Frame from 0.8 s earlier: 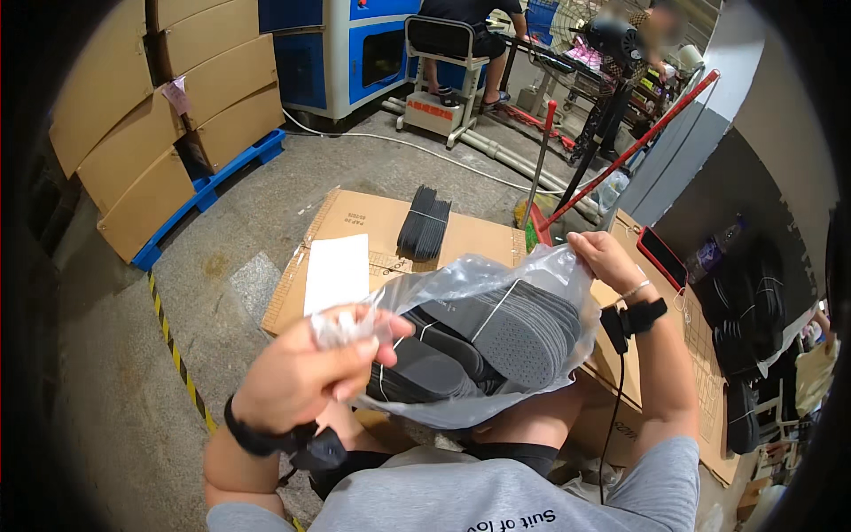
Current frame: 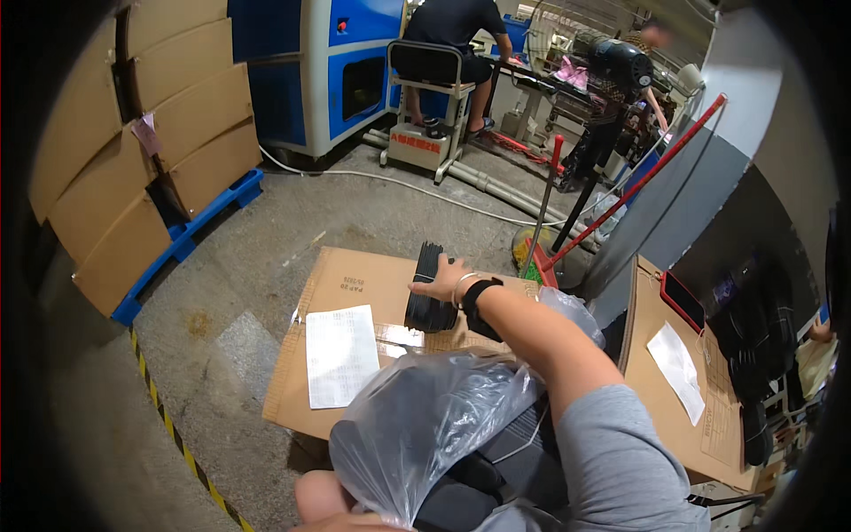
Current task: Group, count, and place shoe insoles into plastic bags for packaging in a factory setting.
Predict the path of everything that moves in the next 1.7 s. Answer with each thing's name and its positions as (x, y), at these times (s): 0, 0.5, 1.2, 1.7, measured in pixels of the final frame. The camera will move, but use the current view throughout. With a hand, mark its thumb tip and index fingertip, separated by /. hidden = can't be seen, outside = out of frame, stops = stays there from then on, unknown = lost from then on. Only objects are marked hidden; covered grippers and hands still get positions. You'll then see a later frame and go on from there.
banded bundle of black insoles: (431, 287) (440, 272) hidden outside
left hand: outside outside/(411, 513) (363, 484)/(374, 412) (365, 478)/(381, 414)
right hand: (415, 291)/(447, 257) (448, 272)/(456, 260) (605, 477)/(568, 446) (477, 485)/(464, 450)

